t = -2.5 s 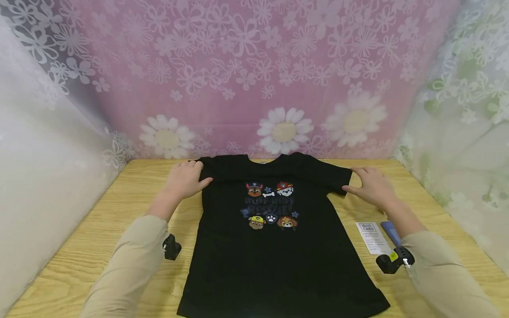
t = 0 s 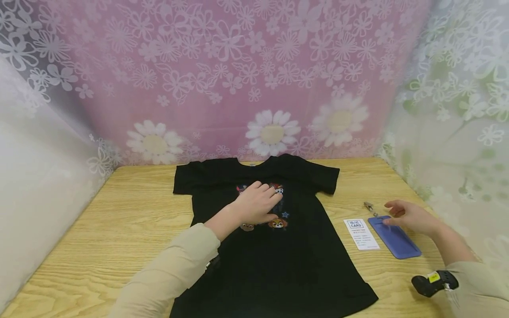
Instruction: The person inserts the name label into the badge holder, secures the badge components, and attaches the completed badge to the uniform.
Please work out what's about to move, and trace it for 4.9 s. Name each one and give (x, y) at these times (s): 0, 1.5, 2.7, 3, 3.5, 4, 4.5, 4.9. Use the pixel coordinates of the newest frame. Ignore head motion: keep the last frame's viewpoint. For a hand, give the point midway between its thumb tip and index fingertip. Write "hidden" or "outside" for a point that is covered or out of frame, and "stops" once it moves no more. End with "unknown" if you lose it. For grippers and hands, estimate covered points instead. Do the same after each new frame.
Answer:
blue badge holder: (394, 237) (394, 237) (405, 239) (407, 242) (404, 232) (392, 215) (381, 210) (376, 205)
left hand: (283, 208) (312, 221) (335, 217) (340, 219) (342, 212) (350, 203) (360, 196) (361, 195)
right hand: (387, 213) (389, 225) (395, 225) (395, 222) (393, 212) (389, 198) (380, 191) (375, 191)

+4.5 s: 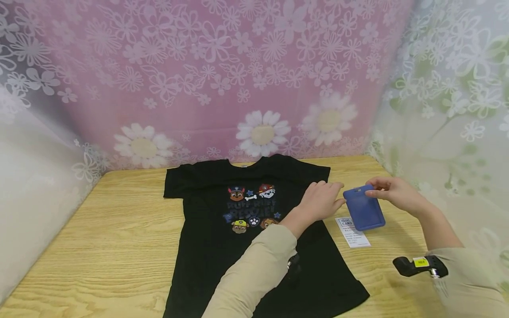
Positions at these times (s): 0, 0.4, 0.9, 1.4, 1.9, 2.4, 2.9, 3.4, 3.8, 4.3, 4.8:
blue badge holder: (364, 208) (358, 204) (349, 199) (333, 192) (318, 188) (303, 187) (289, 186) (278, 185) (268, 187) (257, 189) (251, 189)
left hand: (350, 194) (350, 193) (340, 188) (326, 180) (313, 176) (301, 175) (288, 175) (277, 174) (266, 174) (255, 178) (249, 178)
right hand: (369, 189) (363, 188) (354, 184) (340, 177) (327, 174) (313, 173) (301, 174) (291, 174) (281, 174) (269, 175) (262, 174)

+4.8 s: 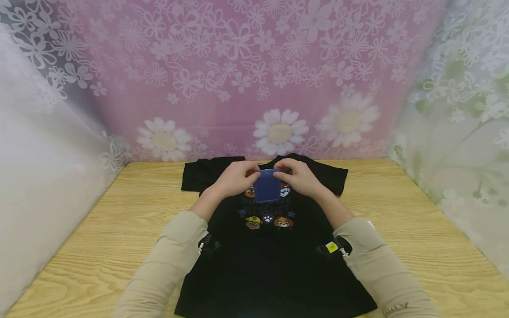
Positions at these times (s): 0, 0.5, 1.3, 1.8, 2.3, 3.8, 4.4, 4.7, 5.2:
metal badge clip: hidden hidden (266, 163) (265, 161) (268, 160) (271, 176) (268, 172) (265, 169) hidden

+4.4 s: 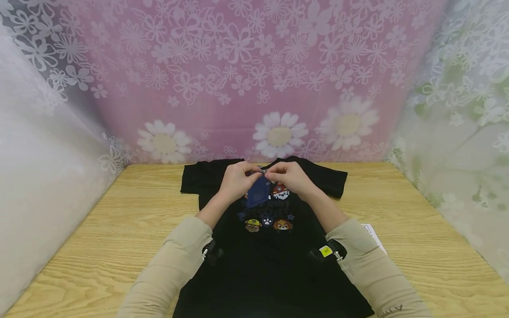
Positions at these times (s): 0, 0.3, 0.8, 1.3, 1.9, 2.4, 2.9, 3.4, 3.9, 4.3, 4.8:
blue badge holder: (258, 190) (264, 188) (266, 181) (270, 189) (264, 192) (265, 190) (267, 190) stops
left hand: (267, 173) (266, 171) (269, 171) (269, 174) (265, 176) (269, 179) (269, 184) (268, 186) stops
right hand: (271, 175) (271, 175) (271, 174) (270, 176) (267, 179) (270, 180) (271, 183) (270, 185) (270, 186) (272, 187) (275, 188)

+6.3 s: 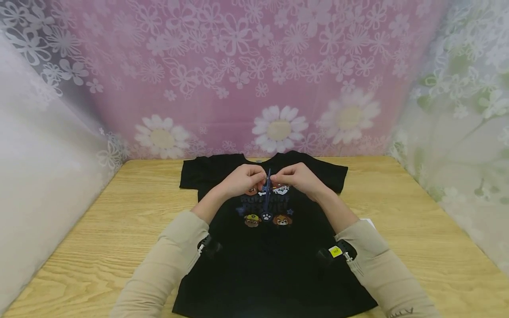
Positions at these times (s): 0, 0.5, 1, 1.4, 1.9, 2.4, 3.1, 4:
blue badge holder: (267, 190) (267, 188) (265, 188) (268, 188) (269, 184) (262, 180) stops
left hand: (270, 180) (271, 179) (273, 177) (270, 181) (272, 179) (273, 178) (271, 177) (248, 177)

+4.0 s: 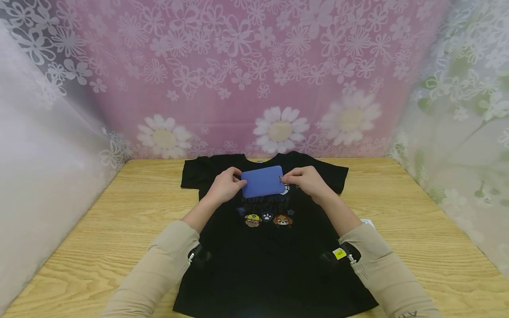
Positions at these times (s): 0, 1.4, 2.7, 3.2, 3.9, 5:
metal badge clip: (282, 179) (284, 184) (312, 192) (322, 209) (323, 215) (323, 215)
right hand: (287, 179) (290, 183) (320, 191) (330, 207) (327, 203) (291, 181)

